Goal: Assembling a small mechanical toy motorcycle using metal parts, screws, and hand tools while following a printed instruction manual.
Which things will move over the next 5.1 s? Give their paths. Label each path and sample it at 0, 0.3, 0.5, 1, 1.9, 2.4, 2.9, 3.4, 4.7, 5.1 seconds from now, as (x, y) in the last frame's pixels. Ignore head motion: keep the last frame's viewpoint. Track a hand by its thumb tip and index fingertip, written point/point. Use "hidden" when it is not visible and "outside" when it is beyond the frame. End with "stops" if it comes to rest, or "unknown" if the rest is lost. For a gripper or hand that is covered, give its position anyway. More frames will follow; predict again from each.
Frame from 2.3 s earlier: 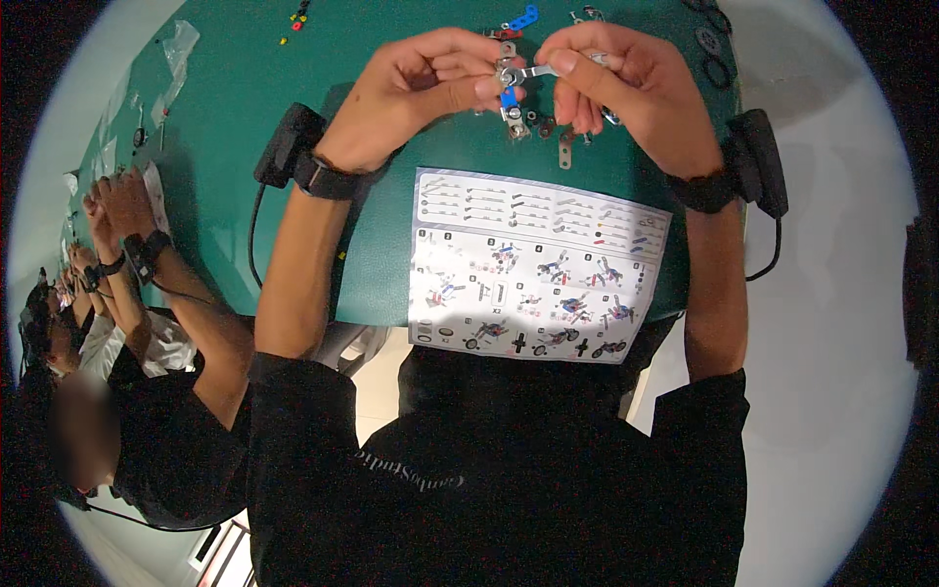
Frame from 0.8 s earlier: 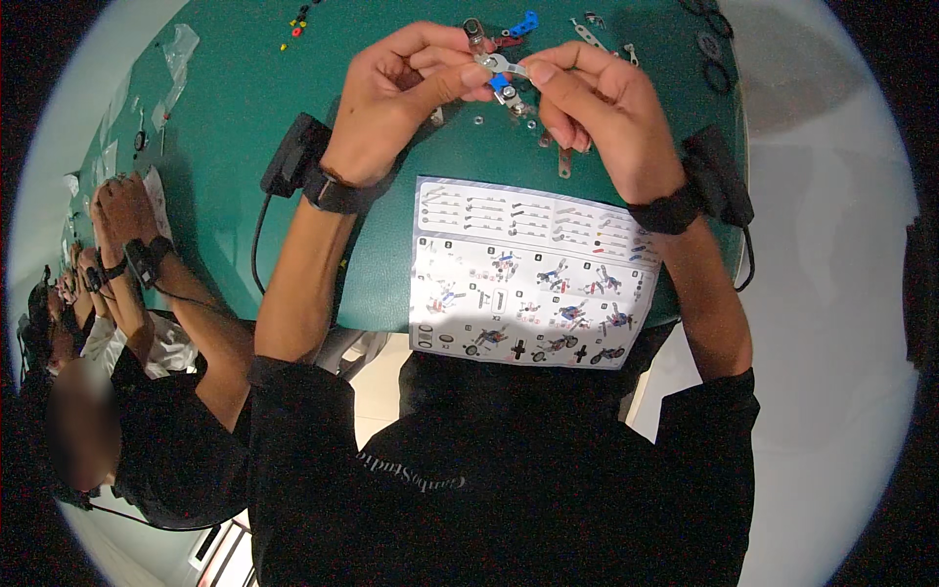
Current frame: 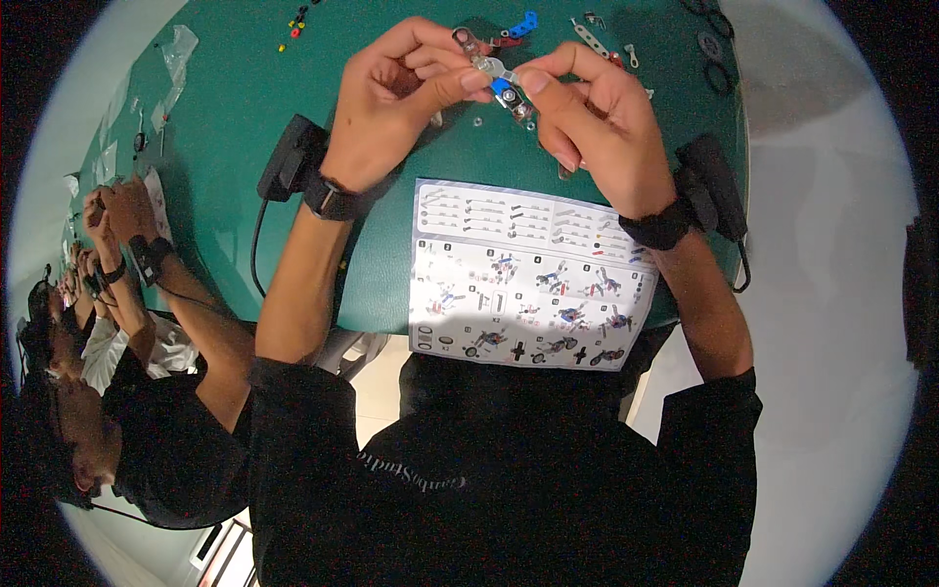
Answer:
metal and blue motorcycle subassembly: (499, 84) (515, 88) (535, 96) (495, 75) (501, 68) (500, 72) (505, 81) hidden hidden hidden
small silver wrench: (519, 79) (566, 68) (617, 80) hidden hidden hidden hidden hidden hidden hidden
left hand: (467, 82)/(465, 58) (486, 87)/(484, 57) (509, 99)/(515, 65) (464, 83)/(473, 59) (448, 60)/(475, 66) (478, 94)/(472, 24) (472, 103)/(479, 86) (492, 116)/(496, 95) (498, 126)/(498, 114) (490, 135)/(491, 122)
right hand: (525, 86)/(513, 92) (580, 70)/(558, 67) (615, 81)/(598, 73) (560, 80)/(566, 66) (540, 105)/(539, 75) (547, 99)/(533, 73) (547, 102)/(529, 79) (526, 120)/(516, 92) (531, 135)/(527, 114) (514, 140)/(520, 117)

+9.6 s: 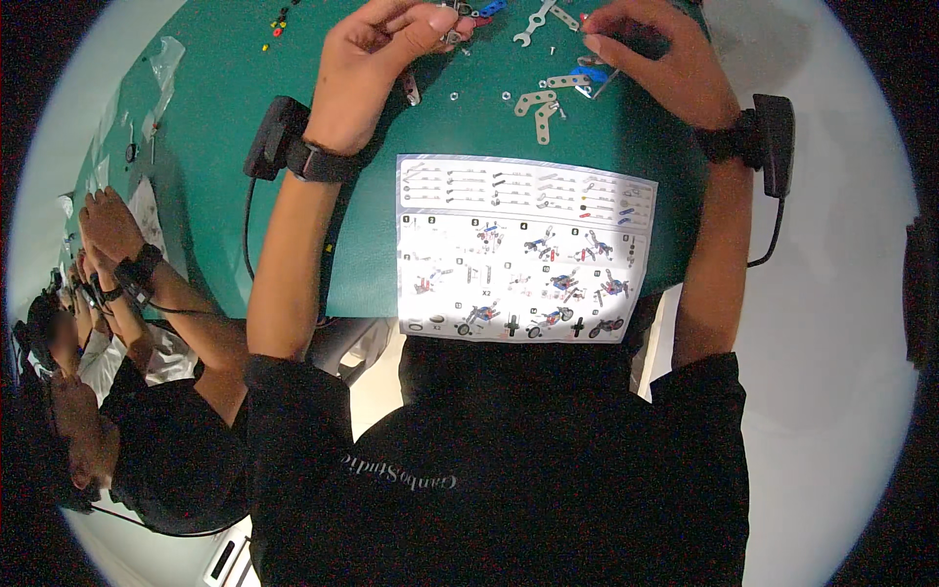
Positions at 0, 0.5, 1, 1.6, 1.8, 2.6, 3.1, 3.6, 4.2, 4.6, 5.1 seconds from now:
metal and blue motorcycle subassembly: (458, 21) (464, 11) (465, 15) (463, 52) (476, 69) (493, 82) (504, 89) (503, 78) (499, 81) (501, 105) (504, 128)
small silver wrench: (538, 18) (530, 23) (524, 24) (517, 26) (517, 38) (517, 53) (521, 56) (520, 47) (518, 48) (515, 67) (521, 81)
left hand: (444, 27)/(453, 4) (459, 45)/(459, 14) (471, 45)/(477, 16) (463, 56)/(442, 40) (476, 65)/(471, 36) (473, 83)/(489, 45) (469, 89)/(487, 68) (468, 77)/(480, 54) (469, 85)/(481, 65) (471, 104)/(483, 85) (478, 128)/(495, 110)
right hand: (596, 54)/(602, 44) (530, 59)/(525, 30) outside (524, 41)/(507, 30) (513, 52)/(506, 47) (516, 69)/(508, 67) (514, 62)/(506, 51) (523, 48)/(520, 40) (521, 48)/(517, 43) (518, 70)/(517, 56) (514, 81)/(513, 83)

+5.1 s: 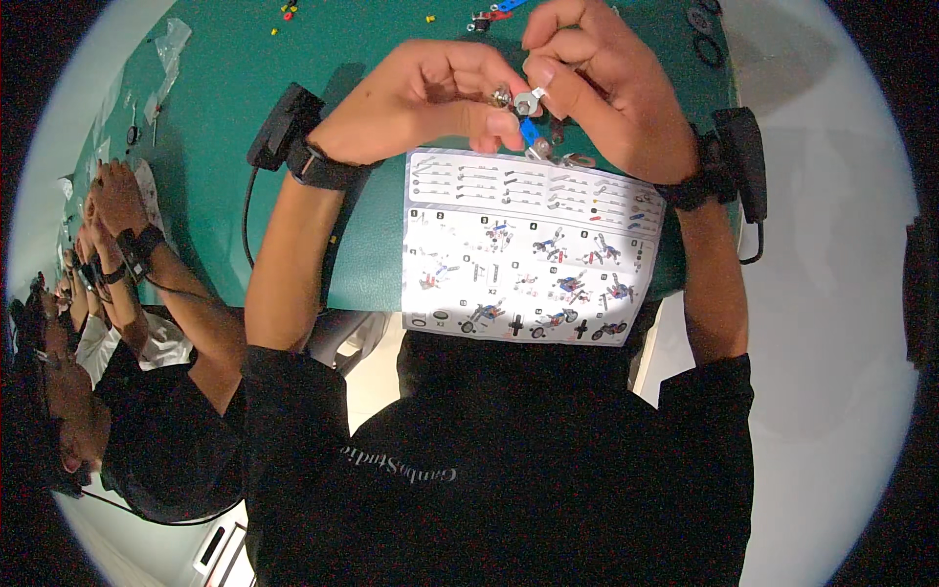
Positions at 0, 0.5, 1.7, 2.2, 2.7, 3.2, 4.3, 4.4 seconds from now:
metal and blue motorcycle subassembly: (530, 131) (531, 105) (489, 57) (494, 45) (497, 52) (502, 37) (499, 48) (500, 47)
small silver wrench: (550, 84) (572, 56) (552, 49) (559, 46) (562, 50) (566, 47) (556, 49) (558, 48)
left hand: (504, 129)/(521, 111) (505, 102)/(521, 82) (483, 71)/(487, 50) (494, 70)/(490, 52) (496, 70)/(493, 49) (490, 59)/(497, 36) stops
right hand: (544, 83)/(542, 85) (569, 60)/(568, 39) (525, 65)/(535, 66) (529, 74)/(528, 51) (526, 69)/(537, 62) (536, 62)/(533, 39) (522, 59)/(534, 57) (525, 61)/(536, 59)

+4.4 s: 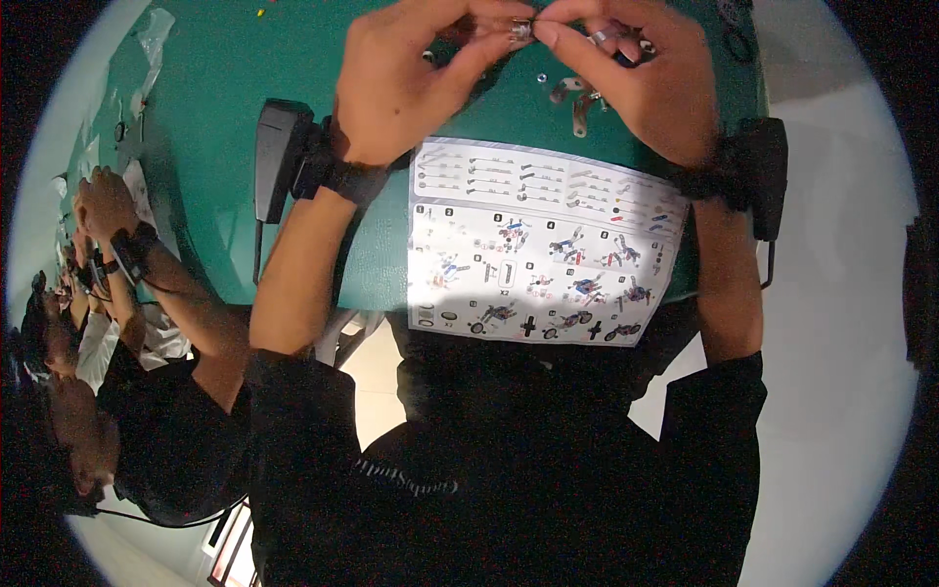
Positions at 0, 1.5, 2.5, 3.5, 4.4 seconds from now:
metal and blue motorcycle subassembly: (525, 31) (521, 39) (532, 38) (544, 49) (536, 59)
small silver wrench: (597, 37) (607, 62) (607, 51) (620, 49) (606, 59)
left hand: (519, 48)/(515, 20) (504, 57)/(507, 34) (503, 57)/(514, 35) (520, 70)/(523, 42) (518, 87)/(517, 56)
right hand: (555, 50)/(570, 48) (562, 75)/(554, 34) (560, 73)/(580, 45) (573, 72)/(590, 49) (567, 74)/(568, 57)

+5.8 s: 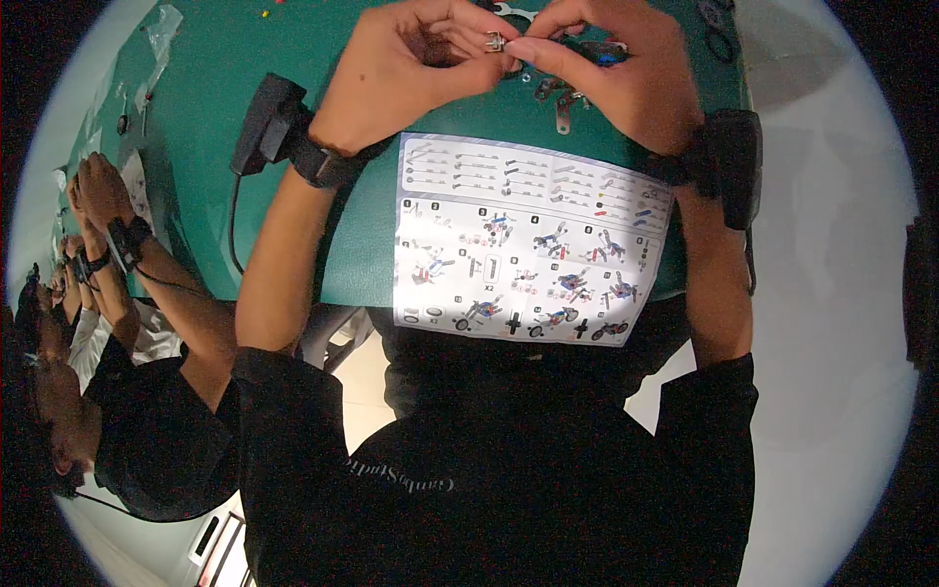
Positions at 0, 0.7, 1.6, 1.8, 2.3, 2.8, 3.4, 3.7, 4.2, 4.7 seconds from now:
right hand: (531, 65)/(554, 42) (537, 73)/(541, 42) (533, 73)/(545, 37) (534, 68)/(546, 39) (537, 63)/(544, 46) (530, 65)/(544, 48) (544, 51)/(555, 41) (529, 66)/(555, 53) (540, 69)/(557, 46) (544, 65)/(549, 44)

